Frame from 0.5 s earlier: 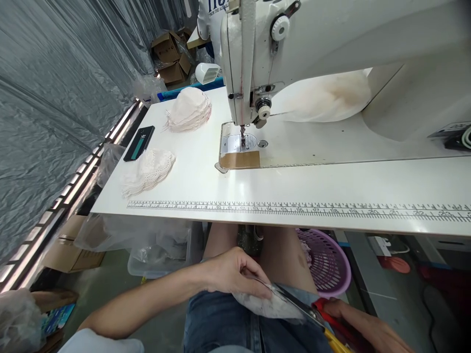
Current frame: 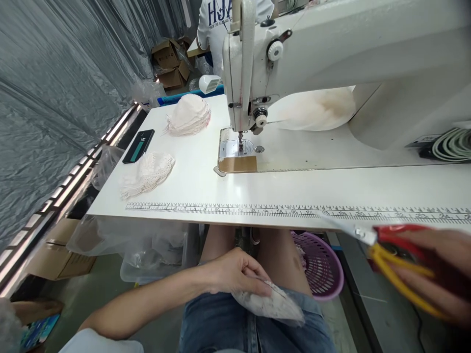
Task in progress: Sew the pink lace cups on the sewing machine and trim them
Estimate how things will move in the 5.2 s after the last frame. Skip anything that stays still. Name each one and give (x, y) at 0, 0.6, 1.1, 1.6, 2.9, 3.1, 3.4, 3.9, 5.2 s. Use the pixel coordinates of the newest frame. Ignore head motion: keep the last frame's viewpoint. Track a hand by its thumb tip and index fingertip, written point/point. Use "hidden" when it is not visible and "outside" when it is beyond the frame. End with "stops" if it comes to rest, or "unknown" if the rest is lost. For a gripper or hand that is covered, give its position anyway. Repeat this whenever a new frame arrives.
sewn pink lace cup: (271, 304) (262, 289) (255, 290) (256, 300) (255, 296) (254, 295) (256, 299) (257, 298) (254, 291)
left hand: (276, 296)/(275, 288) (264, 288)/(265, 283) (253, 297)/(257, 288) (255, 304)/(260, 299) (251, 301)/(258, 296) (251, 304)/(259, 298) (249, 309)/(259, 291) (255, 311)/(259, 296) (255, 294)/(257, 293)

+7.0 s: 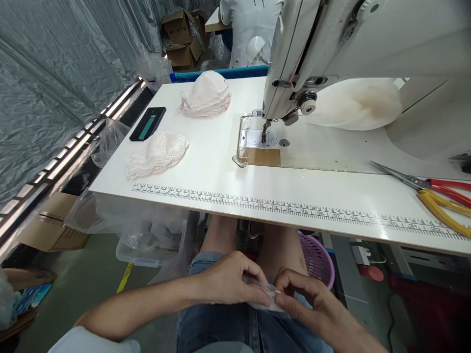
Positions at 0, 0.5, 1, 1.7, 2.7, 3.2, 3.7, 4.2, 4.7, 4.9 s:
left hand: (273, 307)/(272, 300) (272, 305)/(269, 297) (270, 300)/(266, 294) (271, 299)/(265, 294) (265, 305)/(261, 295) (257, 291)/(262, 296) (270, 306)/(267, 302) (273, 309)/(271, 299) (268, 303)/(267, 298) (268, 302)/(267, 296)
right hand: (273, 290)/(280, 304) (272, 295)/(279, 305) (276, 296)/(285, 306) (281, 307)/(279, 291) (279, 293)/(283, 299) (280, 292)/(284, 300) (271, 295)/(275, 303) (272, 295)/(278, 306) (271, 299)/(277, 309) (272, 299)/(278, 311)

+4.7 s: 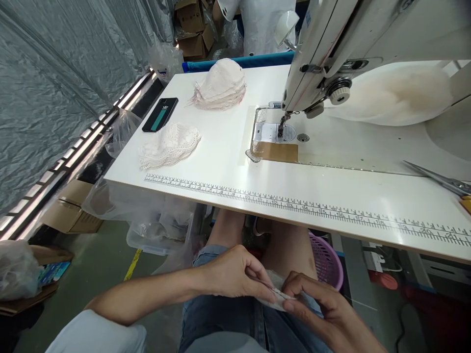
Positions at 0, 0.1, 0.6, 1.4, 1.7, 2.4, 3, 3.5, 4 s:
sewn pink lace cup: (277, 293) (277, 294) (274, 291) (205, 66) (218, 85) (217, 81) stops
pink lace piece: (171, 145) (171, 145) (171, 145) (171, 145) (171, 145) (169, 146) (135, 131) (138, 123) (142, 110)
pink lace piece: hidden hidden hidden hidden hidden hidden (181, 143) (150, 118) outside
left hand: (279, 302)/(277, 296) (280, 301)/(277, 295) (275, 293)/(275, 283) (166, 38)/(180, 51) (200, 75)/(199, 68) (179, 137)/(182, 135) (130, 115)/(136, 115) unknown
right hand: (282, 298)/(287, 308) (283, 297)/(288, 310) (273, 280)/(283, 299) (225, 36)/(228, 43) (240, 54)/(245, 53) (188, 124)/(198, 137) (185, 133)/(199, 139) (153, 102)/(168, 116) unknown

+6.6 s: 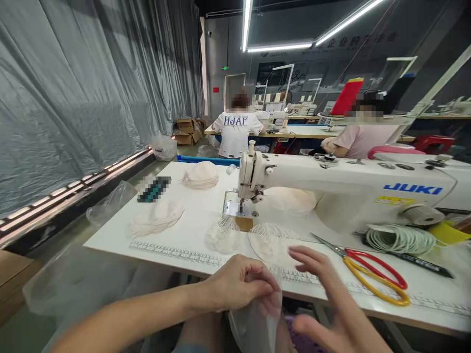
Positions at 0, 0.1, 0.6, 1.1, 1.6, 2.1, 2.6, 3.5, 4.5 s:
sheer mesh lining piece: (255, 319) (252, 314) (247, 330) (214, 283) (229, 235) (225, 237) (221, 239) stops
sheer mesh lining piece: hidden hidden hidden hidden (290, 207) (281, 206) (286, 244) outside (281, 253)
left hand: (283, 288)/(280, 294) (264, 293)/(267, 304) (233, 306)/(247, 308) (220, 245)/(222, 253) (242, 230)/(249, 232) (297, 195)/(294, 208) (292, 258)/(285, 243) (254, 339)/outside (273, 235)/(275, 237)
right hand: (292, 313)/(288, 256) (271, 306)/(262, 276) (247, 287)/(256, 305) (238, 264)/(250, 281) (282, 204)/(282, 199) (294, 223)/(288, 225) (297, 223)/(304, 243) outside/(272, 346) (297, 240)/(303, 251)

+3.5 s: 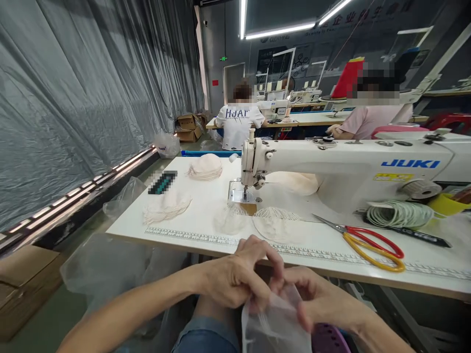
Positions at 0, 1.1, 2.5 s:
pink lace piece: (233, 220) (233, 220) (243, 222)
sheer mesh lining piece: (227, 227) (227, 227) (247, 237)
sheer mesh lining piece: (275, 324) (283, 237) (328, 224)
left hand: (259, 291)/(250, 319) (276, 215)/(279, 218) (236, 231)/(233, 229)
right hand: (294, 306)/(275, 299) (299, 218)/(305, 228) (256, 225)/(253, 211)

